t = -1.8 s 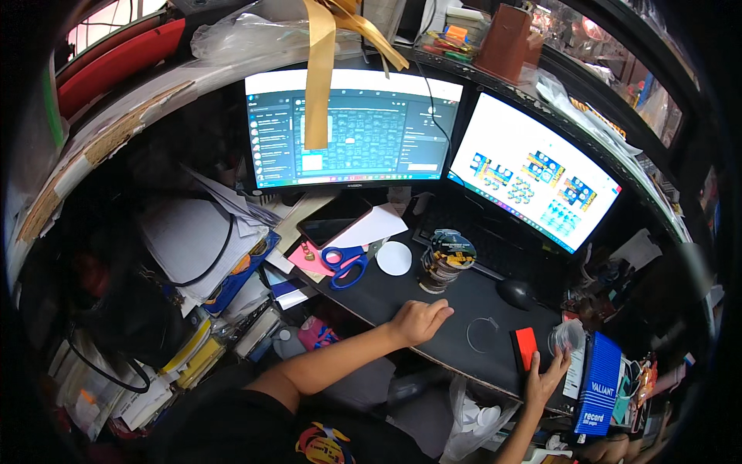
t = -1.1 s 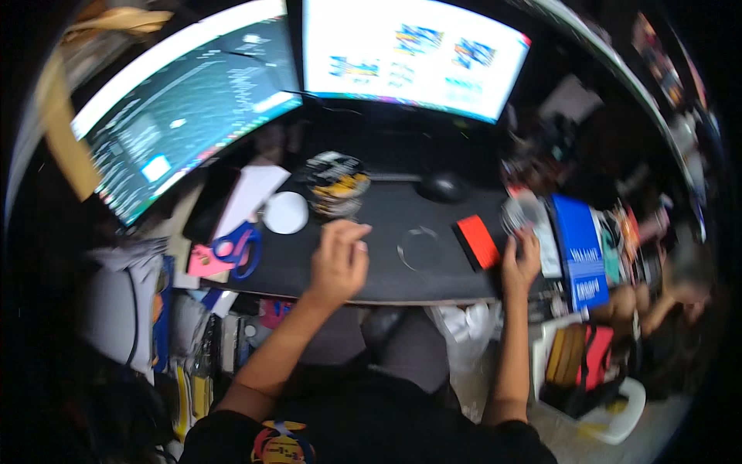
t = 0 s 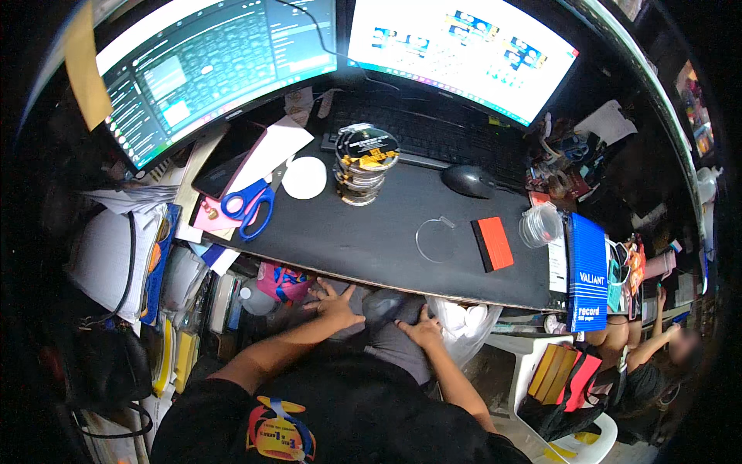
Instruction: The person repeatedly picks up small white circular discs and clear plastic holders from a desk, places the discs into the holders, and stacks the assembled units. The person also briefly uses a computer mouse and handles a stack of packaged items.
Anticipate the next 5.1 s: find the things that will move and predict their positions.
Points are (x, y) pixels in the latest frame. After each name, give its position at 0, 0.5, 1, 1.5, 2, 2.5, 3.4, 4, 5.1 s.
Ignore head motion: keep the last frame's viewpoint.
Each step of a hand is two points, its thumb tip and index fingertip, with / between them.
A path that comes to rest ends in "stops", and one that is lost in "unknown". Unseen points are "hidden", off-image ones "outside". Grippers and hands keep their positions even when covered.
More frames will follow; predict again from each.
white circular disc: (305, 177) (299, 172) (298, 172) (345, 258) (400, 229) (395, 233) (480, 244) (487, 279) (472, 260)
clear round plastic holder with slot: (437, 240) (437, 240) (437, 240) (434, 237) (457, 250) (445, 246) (412, 236) hidden (468, 263)
left hand: (364, 320)/(352, 285) (361, 330)/(367, 319) (265, 213)/(290, 218) (325, 217)/(377, 230) (394, 211)/(397, 191) (422, 257)/(452, 264) (379, 184)/(426, 190) (470, 298)/(485, 237) (461, 283)/(470, 204)
right hand: (397, 324)/(432, 309) (303, 193)/(303, 185) (297, 182)/(302, 180) (421, 245)/(464, 218) (436, 268)/(483, 229) (478, 280)/(451, 238) (495, 251)/(514, 223) (493, 277)/(520, 253) (475, 279)/(494, 275)

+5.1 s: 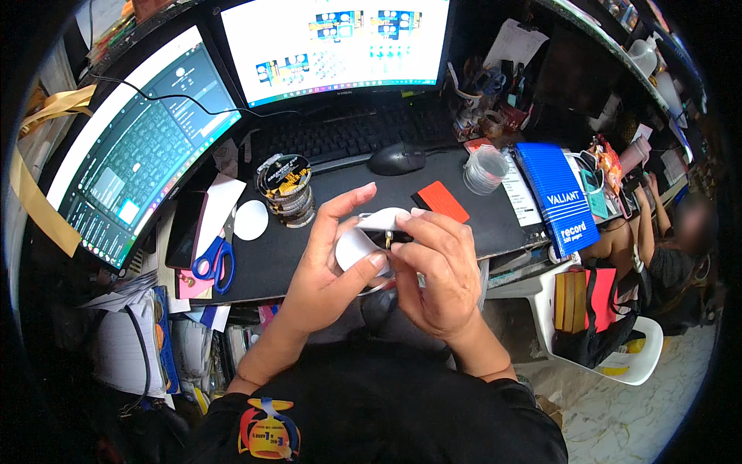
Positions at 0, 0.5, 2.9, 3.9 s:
white circular disc: (371, 241) (366, 252) (511, 312) (502, 283)
clear round plastic holder with slot: (378, 244) (362, 232) (500, 291) (497, 265)
right hand: (402, 253)/(403, 246) (389, 261)/(398, 241) (526, 290)/(518, 279) (526, 271)/(520, 262)

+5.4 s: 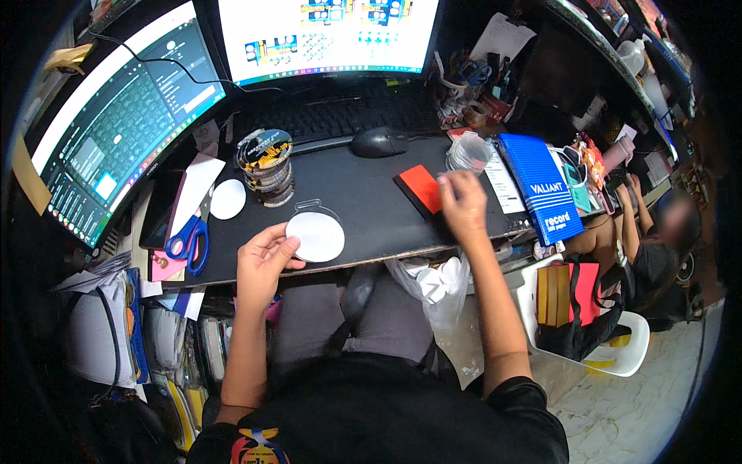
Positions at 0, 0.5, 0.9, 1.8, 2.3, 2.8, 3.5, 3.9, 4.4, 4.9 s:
white circular disc: (314, 237) (308, 247) (329, 242) (333, 240) (328, 247) (330, 241) (349, 236) (365, 247) (377, 253) (371, 261)
clear round plastic holder with slot: (317, 226) (311, 237) (329, 235) (332, 231) (329, 238) (328, 233) (346, 228) (363, 243) (371, 250) (364, 260)
black computer mouse: (379, 142) (370, 145) (423, 171) (440, 176) (438, 177) (437, 174) (424, 187) stops
red and black squeegee: (421, 190) (391, 197) stops
left hand: (294, 241)/(296, 227) (292, 244)/(295, 231) (307, 244)/(313, 228) (314, 240)/(322, 223) (310, 245)/(318, 227) (310, 241)/(317, 224) (325, 243)/(333, 232) (338, 255)/(347, 251) (351, 264)/(354, 262) (347, 273)/(349, 261)
right hand: (443, 183)/(446, 182) (361, 165)/(359, 121) (425, 182)/(402, 151) (435, 184)/(449, 157) (432, 184)/(448, 160) (430, 179)/(441, 157) (380, 240)/(386, 210) (373, 254)/(384, 229) (383, 256)/(392, 241) (379, 267)/(385, 245)

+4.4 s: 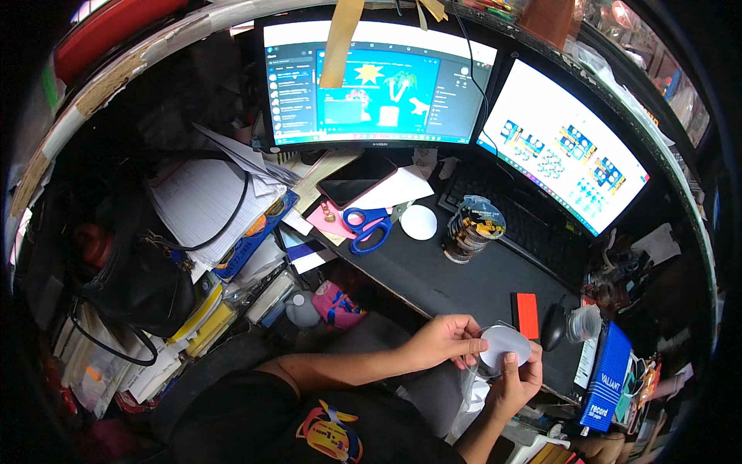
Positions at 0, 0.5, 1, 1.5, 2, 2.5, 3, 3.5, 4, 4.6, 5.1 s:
white circular disc: (504, 349) (500, 352) (491, 344) (480, 341) (473, 302) (470, 307) stops
clear round plastic holder with slot: (502, 345) (496, 348) (492, 335) (485, 332) (477, 297) (474, 302) stops
left hand: (484, 345)/(482, 343) (480, 349)/(481, 341) (476, 340)/(482, 327) (467, 333)/(475, 324) (467, 293)/(471, 288) (464, 297)/(469, 292) stops
right hand: (507, 354)/(519, 349) (505, 360)/(517, 348) (495, 348)/(500, 349) (500, 346)/(504, 349) (556, 323)/(570, 314) stops

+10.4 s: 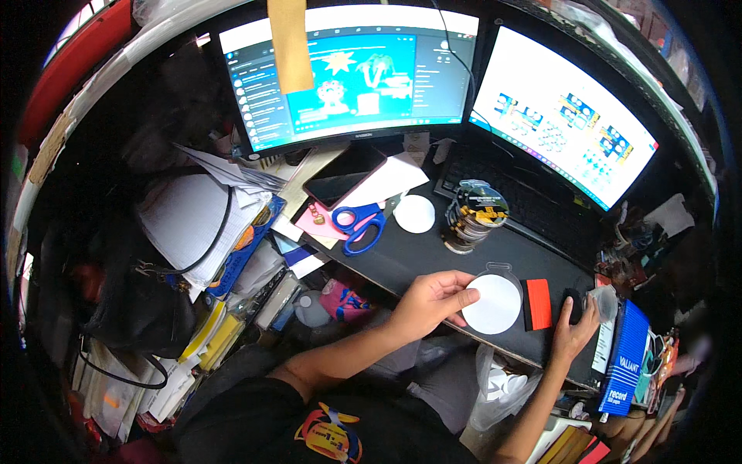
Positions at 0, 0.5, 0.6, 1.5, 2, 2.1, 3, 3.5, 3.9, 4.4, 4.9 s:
white circular disc: (492, 304) (505, 327) (505, 332) (498, 342) (498, 345) (497, 346) (501, 349) (504, 340) (506, 326) (512, 332) (516, 334)
clear round plastic holder with slot: (494, 296) (510, 318) (510, 323) (503, 335) (502, 339) (501, 340) (506, 343) (507, 337) (508, 324) (515, 329) (519, 331)
left hand: (475, 293)/(481, 285) (487, 319)/(493, 301) (484, 327)/(491, 304) (482, 331)/(488, 309) (483, 330)/(489, 313) (483, 330)/(490, 314) (487, 334)/(496, 316) (492, 321)/(499, 305) (497, 305)/(501, 292) (500, 310)/(504, 296) (504, 313)/(507, 296)
right hand: (575, 304)/(592, 297) (521, 345)/(539, 328) (519, 342)/(529, 332) (520, 346)/(525, 333) (521, 353)/(525, 340) (520, 352)/(524, 340) (527, 357)/(530, 345) (532, 348)/(531, 338) (536, 333)/(533, 324) (539, 342)/(538, 331) (544, 345)/(543, 334)

